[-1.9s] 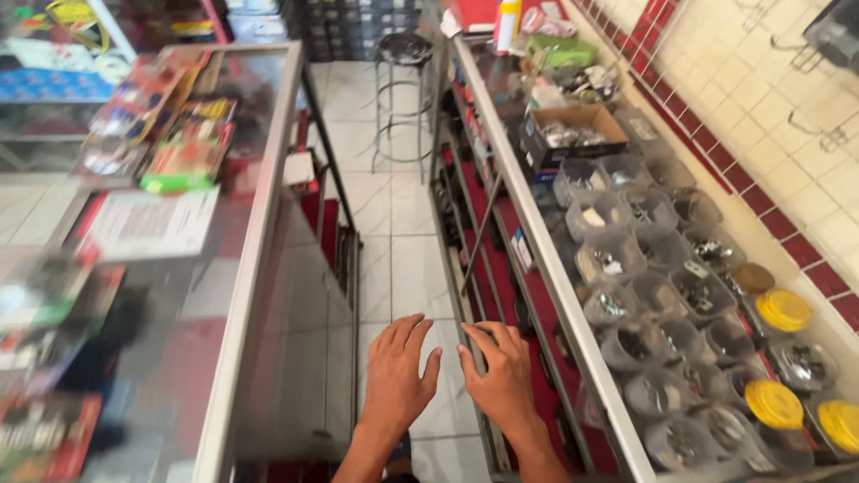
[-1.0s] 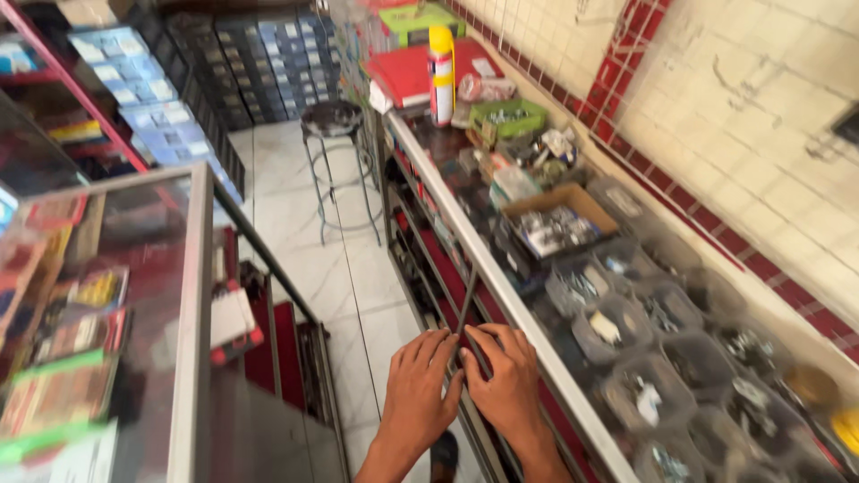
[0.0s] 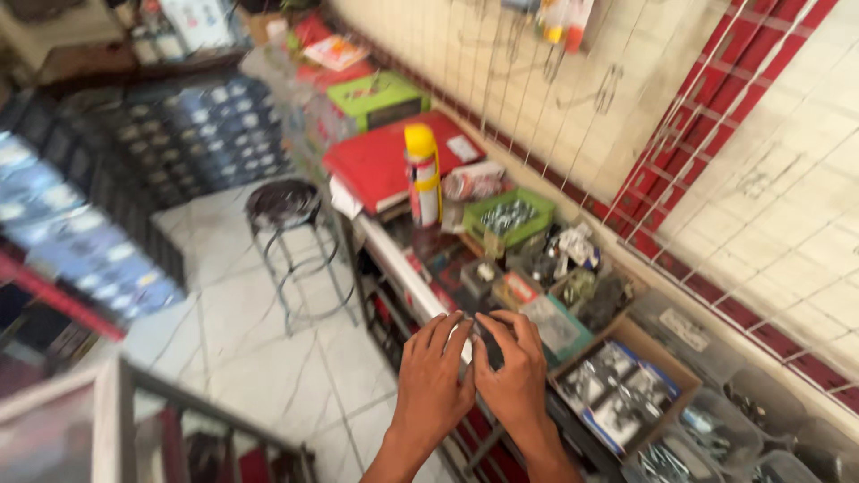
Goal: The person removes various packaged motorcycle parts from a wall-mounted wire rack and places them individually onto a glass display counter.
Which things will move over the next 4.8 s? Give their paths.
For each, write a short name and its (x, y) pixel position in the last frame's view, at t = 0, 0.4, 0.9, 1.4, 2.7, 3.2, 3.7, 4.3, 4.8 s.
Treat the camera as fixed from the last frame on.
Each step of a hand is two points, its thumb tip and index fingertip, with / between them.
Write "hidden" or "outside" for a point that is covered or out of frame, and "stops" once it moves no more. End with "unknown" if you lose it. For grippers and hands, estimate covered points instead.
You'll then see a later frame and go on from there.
green-white-red blister pack with yellow part: (565, 19) (565, 19) (565, 19) (565, 19) outside outside (438, 133) (352, 191) (317, 242)
left hand: (467, 366)/(466, 320) (447, 243)/(446, 202) (483, 102)/(484, 71) outside outside outside (400, 116)/(410, 100) (328, 180)/(333, 170) (311, 241)/(308, 232)
right hand: (477, 340)/(480, 316) (470, 221)/(476, 199) (514, 85)/(522, 64) outside outside (480, 9)/outside (412, 122)/(431, 102) (335, 178)/(346, 160) (314, 238)/(315, 216)

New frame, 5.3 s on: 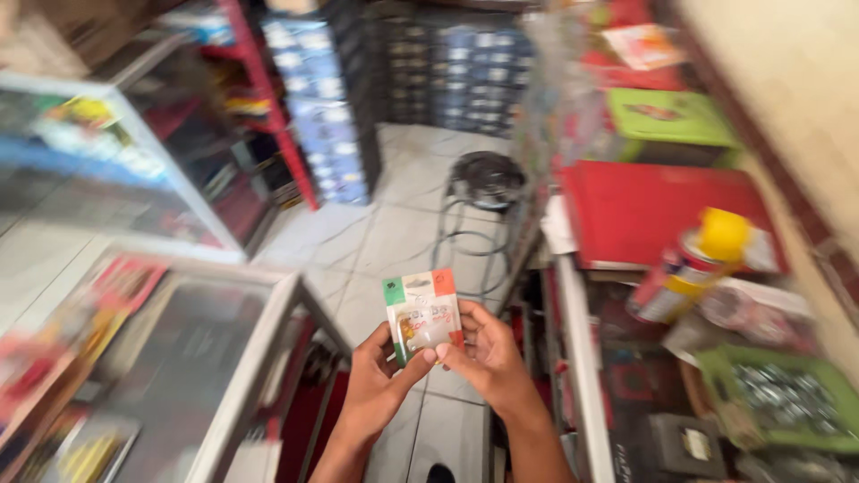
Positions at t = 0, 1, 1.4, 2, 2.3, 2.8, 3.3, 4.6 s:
green-white-red blister pack with yellow part: (423, 315) outside hidden hidden hidden hidden hidden hidden
left hand: (431, 354)/(425, 327) outside outside unknown
right hand: (440, 349)/(439, 307) outside outside unknown

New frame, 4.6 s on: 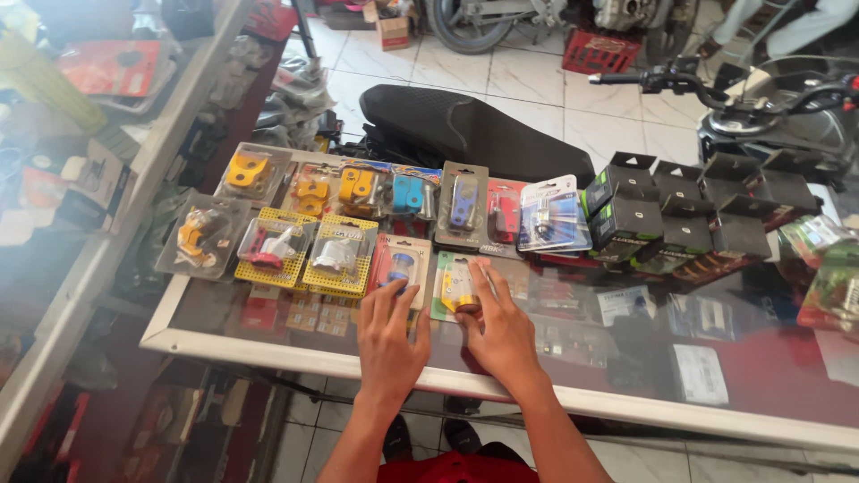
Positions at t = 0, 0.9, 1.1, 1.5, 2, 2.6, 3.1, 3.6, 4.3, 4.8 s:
left hand: (424, 311)/(416, 286) (439, 326)/(433, 303) (450, 342)/(448, 314) (536, 414)/(550, 386) outside outside outside outside unknown
right hand: (461, 319)/(472, 262) (457, 323)/(486, 272) (472, 348)/(500, 303) (550, 429)/(574, 395) outside outside outside unknown

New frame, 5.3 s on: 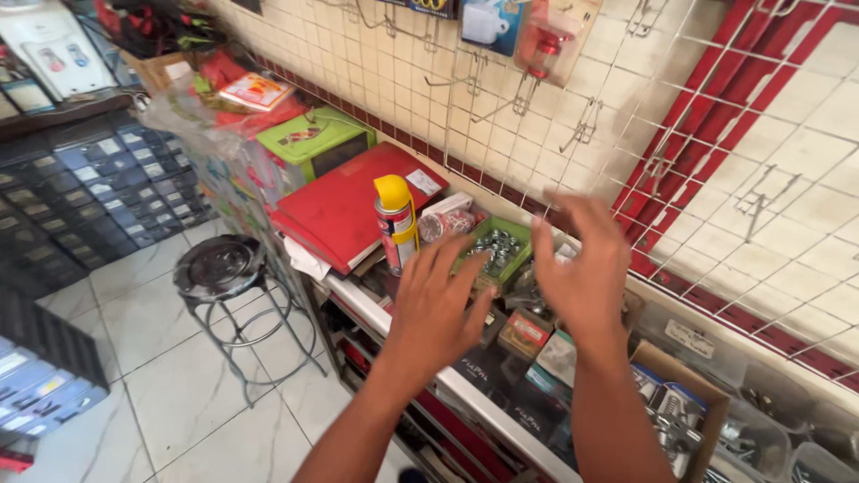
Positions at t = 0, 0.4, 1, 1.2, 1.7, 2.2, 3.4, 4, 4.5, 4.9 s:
orange-beige blister pack with red part: (553, 39) (553, 39) (553, 39) (559, 30) (561, 30) (545, 63) (311, 274) (240, 392) outside outside
left hand: (489, 291)/(486, 250) (501, 127)/(497, 65) (490, 59)/outside (479, 58)/outside (474, 64)/outside (463, 67)/outside (272, 271)/(275, 251) (219, 409)/(211, 396) outside outside
right hand: (542, 218)/(550, 195) (537, 84)/(565, 50) (518, 61)/(566, 26) (505, 62)/(552, 35) (503, 39)/(532, 27) (485, 61)/(500, 28) (280, 268)/(300, 236) (229, 400)/(226, 367) outside outside

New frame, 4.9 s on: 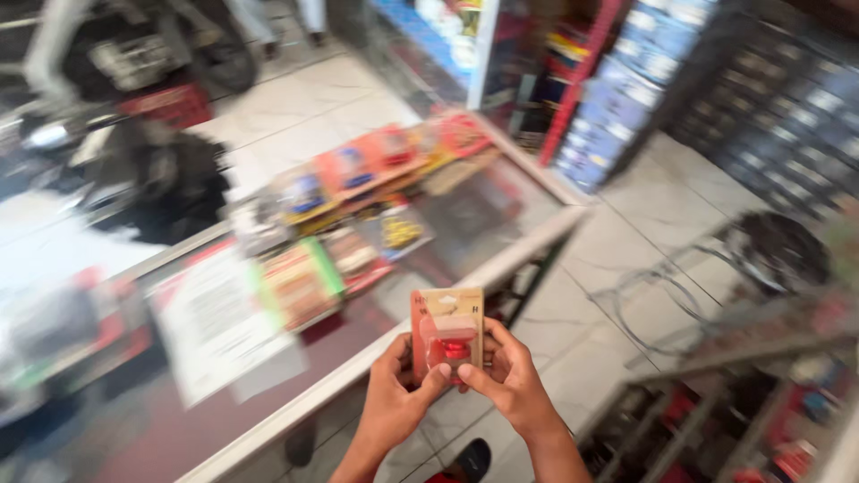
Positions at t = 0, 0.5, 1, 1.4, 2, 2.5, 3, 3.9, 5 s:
orange-beige blister pack with red part: (447, 337) outside outside outside hidden hidden hidden hidden hidden
left hand: (446, 370)/(438, 345) outside outside outside outside unknown
right hand: (463, 367)/(461, 326) outside outside outside outside unknown

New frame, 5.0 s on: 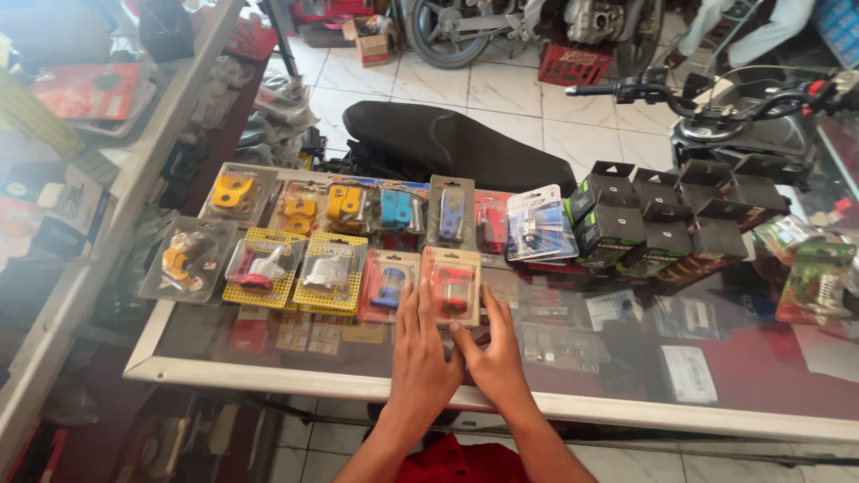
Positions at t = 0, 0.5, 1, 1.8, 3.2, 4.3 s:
orange-beige blister pack with red part: (450, 286) (462, 322) (462, 322) hidden hidden hidden
left hand: (454, 336)/(426, 281) (460, 356)/(433, 314) (545, 454)/(551, 444) outside outside unknown
right hand: (455, 326)/(482, 285) (475, 357)/(514, 312) (583, 450)/(589, 434) outside outside unknown

